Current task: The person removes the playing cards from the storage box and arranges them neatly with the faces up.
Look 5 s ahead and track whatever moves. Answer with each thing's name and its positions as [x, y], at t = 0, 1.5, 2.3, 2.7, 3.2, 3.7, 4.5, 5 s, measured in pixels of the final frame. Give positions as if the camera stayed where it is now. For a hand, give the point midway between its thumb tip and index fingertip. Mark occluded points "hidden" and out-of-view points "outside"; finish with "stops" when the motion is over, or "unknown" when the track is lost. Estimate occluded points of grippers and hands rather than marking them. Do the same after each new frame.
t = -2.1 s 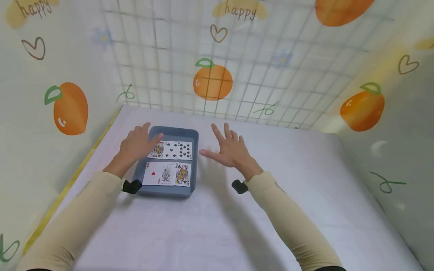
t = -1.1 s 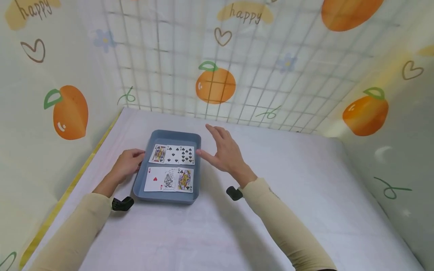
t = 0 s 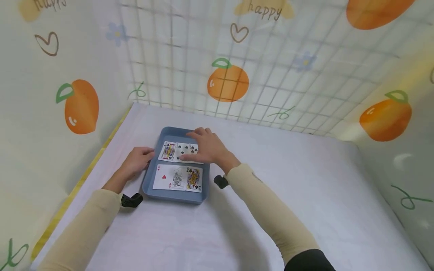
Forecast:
ten of spades card: [192, 151] [194, 153] [194, 150] [198, 146] [214, 141] [227, 147] [222, 156] [221, 157]
right hand: [199, 145] [204, 152] [205, 150] [208, 145] [226, 142] [238, 148] [233, 156] [232, 157]

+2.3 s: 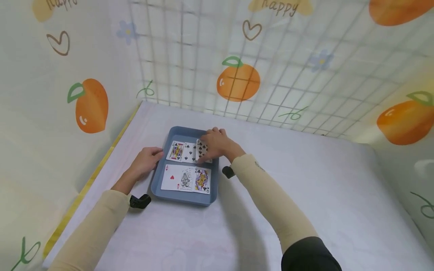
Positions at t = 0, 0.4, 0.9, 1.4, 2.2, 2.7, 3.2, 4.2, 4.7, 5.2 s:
ten of spades card: [203, 151] [208, 147] [228, 144] [243, 151] [237, 159] [236, 160] [235, 159] [242, 165] stops
right hand: [213, 150] [217, 146] [235, 143] [248, 149] [242, 157] [241, 158] [239, 158] [244, 147] [239, 143] [235, 142]

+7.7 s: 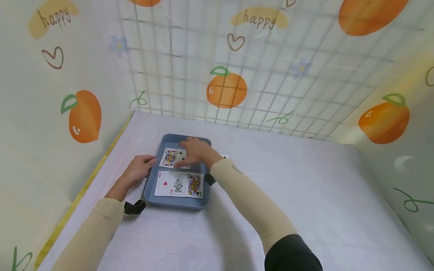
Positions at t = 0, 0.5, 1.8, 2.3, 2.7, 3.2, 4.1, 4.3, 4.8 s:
five of spades card: [182, 157] [182, 157] [182, 158] [182, 158] [182, 157] [186, 153] [198, 151] [201, 151] [211, 149]
right hand: [193, 154] [191, 156] [192, 158] [192, 157] [193, 156] [198, 153] [210, 151] [213, 151] [223, 150]

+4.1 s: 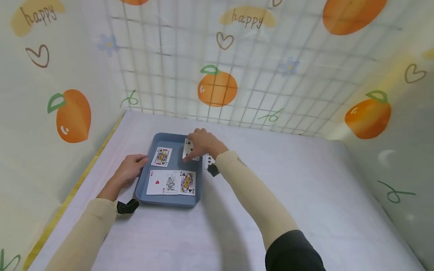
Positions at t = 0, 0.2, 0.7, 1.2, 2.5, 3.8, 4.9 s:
five of spades card: [189, 149] [193, 149] [202, 147] [215, 148] [229, 157] stops
right hand: [201, 149] [205, 149] [215, 148] [226, 149] [240, 158] stops

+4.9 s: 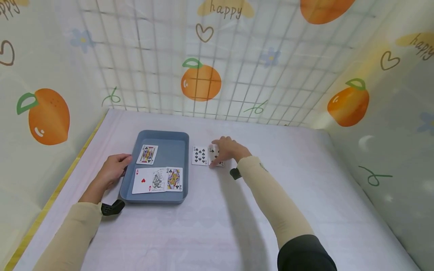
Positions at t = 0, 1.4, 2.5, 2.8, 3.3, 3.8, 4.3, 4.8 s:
right hand: [225, 154] [210, 143] [198, 142] [193, 142] [186, 142] [179, 143] [173, 144] [169, 145]

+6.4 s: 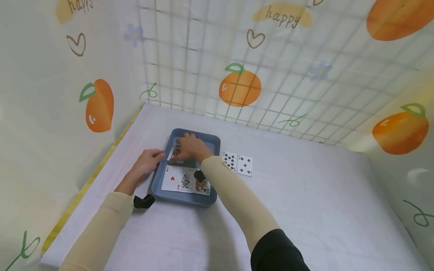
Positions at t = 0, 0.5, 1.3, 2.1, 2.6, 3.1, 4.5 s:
spades face card: [177, 151] [177, 150] [176, 151] [188, 147] [199, 146] [211, 147] [242, 154]
right hand: [189, 150] [189, 150] [189, 151] [201, 147] [213, 146] [225, 148] [254, 157]

